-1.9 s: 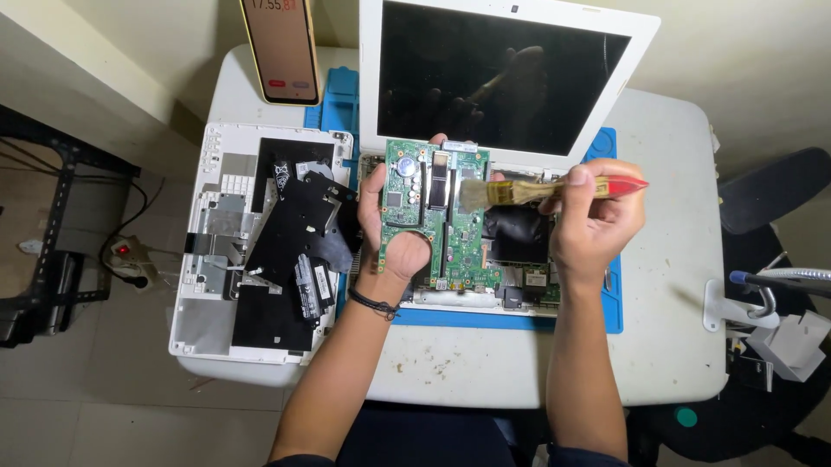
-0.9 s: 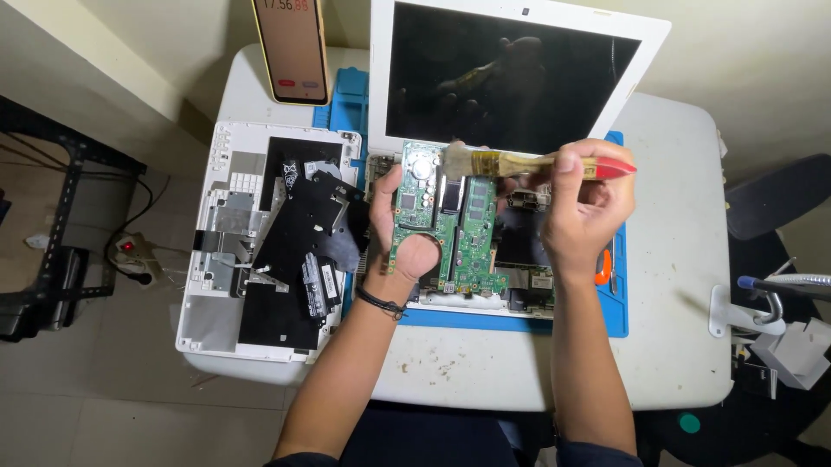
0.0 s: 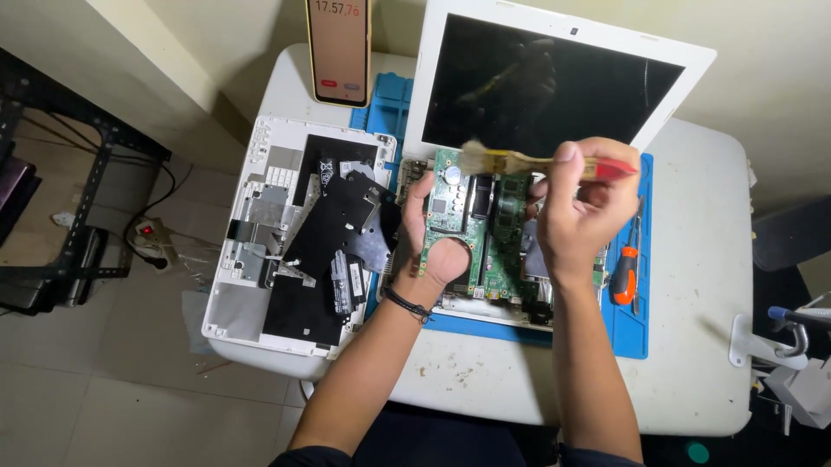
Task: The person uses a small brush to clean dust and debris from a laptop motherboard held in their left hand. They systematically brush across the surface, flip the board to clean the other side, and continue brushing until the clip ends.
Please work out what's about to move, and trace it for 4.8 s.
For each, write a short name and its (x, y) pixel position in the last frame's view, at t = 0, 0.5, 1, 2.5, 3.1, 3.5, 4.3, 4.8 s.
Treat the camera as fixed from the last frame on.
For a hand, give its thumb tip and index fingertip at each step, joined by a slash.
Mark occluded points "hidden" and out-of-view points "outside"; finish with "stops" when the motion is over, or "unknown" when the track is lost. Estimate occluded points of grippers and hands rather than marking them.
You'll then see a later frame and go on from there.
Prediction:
wooden paintbrush with red tip: (543, 165) (530, 180) (525, 198) (558, 207) (529, 185) (486, 226) (525, 168) (549, 177)
left hand: (430, 173)/(463, 154) (423, 173)/(456, 161) (420, 164)/(472, 135) (422, 166)/(473, 136) (423, 167)/(478, 144) (420, 165)/(473, 143) (428, 159)/(467, 145) (429, 171)/(462, 156)
right hand: (568, 148)/(571, 146) (548, 180)/(550, 185) (548, 206)/(551, 203) (592, 180)/(588, 186) (561, 174)/(553, 170) (505, 201)/(502, 198) (551, 161)/(547, 161) (582, 170)/(579, 168)

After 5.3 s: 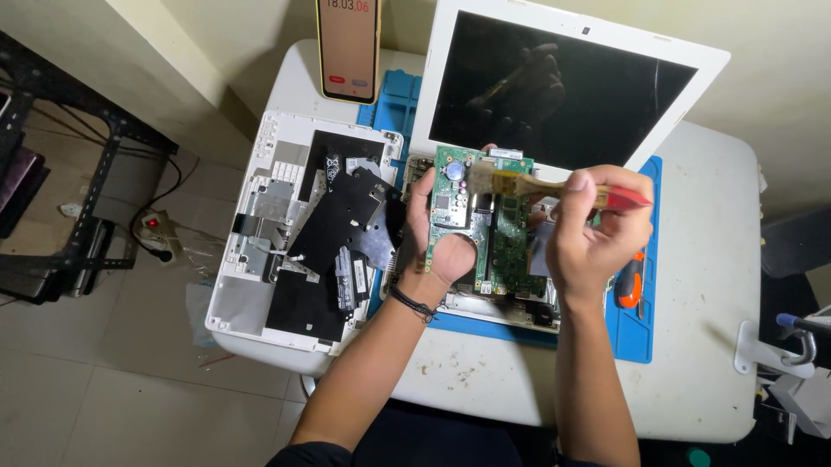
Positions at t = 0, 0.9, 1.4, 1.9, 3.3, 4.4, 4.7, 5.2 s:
wooden paintbrush with red tip: (553, 189) (605, 177) (591, 189) (597, 202) (563, 255) (639, 223) (635, 224) (641, 232)
left hand: (432, 159)/(489, 143) (431, 168)/(492, 147) (431, 166)/(488, 145) (424, 167)/(469, 144) (417, 168)/(478, 141) (429, 164)/(492, 142) (430, 164)/(488, 142) (423, 169)/(482, 139)
right hand: (591, 173)/(586, 171) (636, 168)/(634, 174) (615, 178)/(614, 191) (622, 188)/(622, 198) (561, 229)/(564, 235) (660, 203)/(670, 210) (638, 218)/(651, 228) (624, 244)/(599, 223)

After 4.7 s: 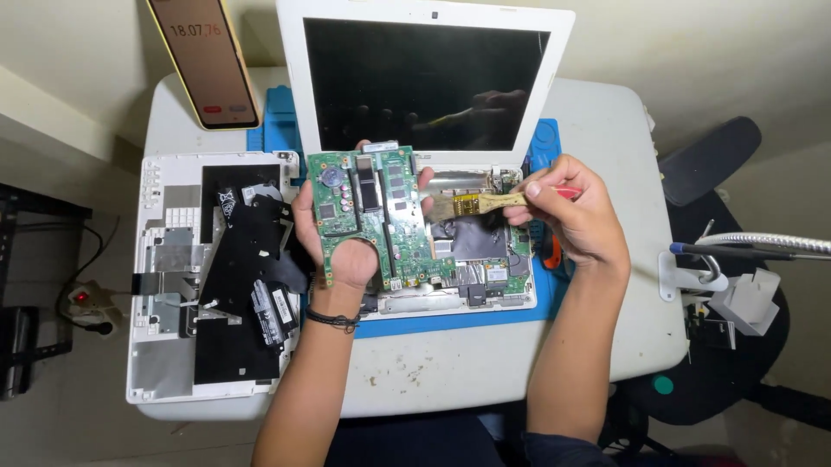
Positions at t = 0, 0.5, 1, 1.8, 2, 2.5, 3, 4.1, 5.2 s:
green laptop motherboard: (373, 219) (368, 215) (376, 217) (375, 220) (377, 221) (381, 223) (397, 221) (437, 182) (418, 196)
wooden paintbrush with red tip: (504, 200) (516, 204) (557, 202) (543, 207) (537, 207) (517, 207) stops
left hand: (308, 182)/(363, 147) (302, 188)/(357, 145) (312, 182)/(366, 142) (310, 180)/(365, 144) (311, 184)/(364, 145) (319, 183)/(370, 144) (333, 179)/(378, 143) (383, 200)/(390, 152) (375, 163)/(382, 188)
right hand: (527, 188)/(542, 194) (526, 214)/(501, 199) (565, 217)/(558, 217) (542, 211)/(552, 216) (538, 215)/(553, 212) (433, 226)/(438, 238) (442, 219)/(442, 215) (478, 198)/(481, 194) (444, 235)/(438, 208)

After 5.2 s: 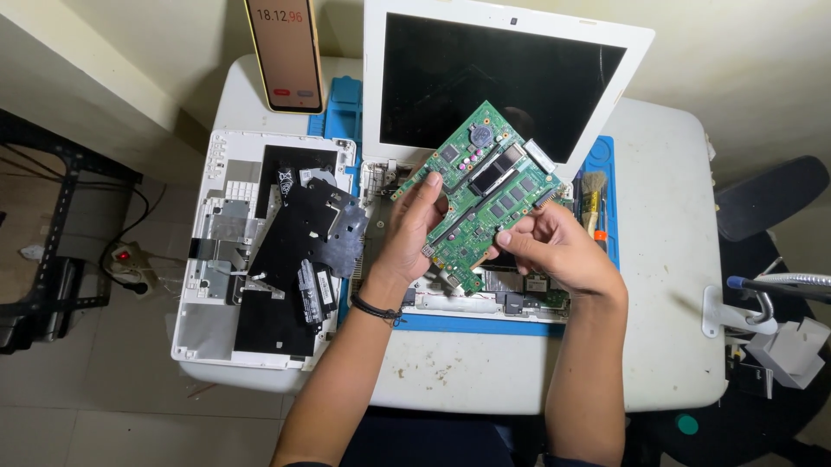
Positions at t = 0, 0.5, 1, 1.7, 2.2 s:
green laptop motherboard: (476, 196) (484, 208) (492, 213) (488, 224) (491, 230)
left hand: (443, 158)/(446, 183) (460, 178)/(463, 154) (461, 196)/(458, 181) (452, 188)/(458, 174) (433, 177)/(445, 153)
right hand: (494, 238)/(490, 211) (535, 205)/(525, 188) (542, 212)/(542, 199) (541, 215)/(541, 216) (546, 223)/(545, 211)

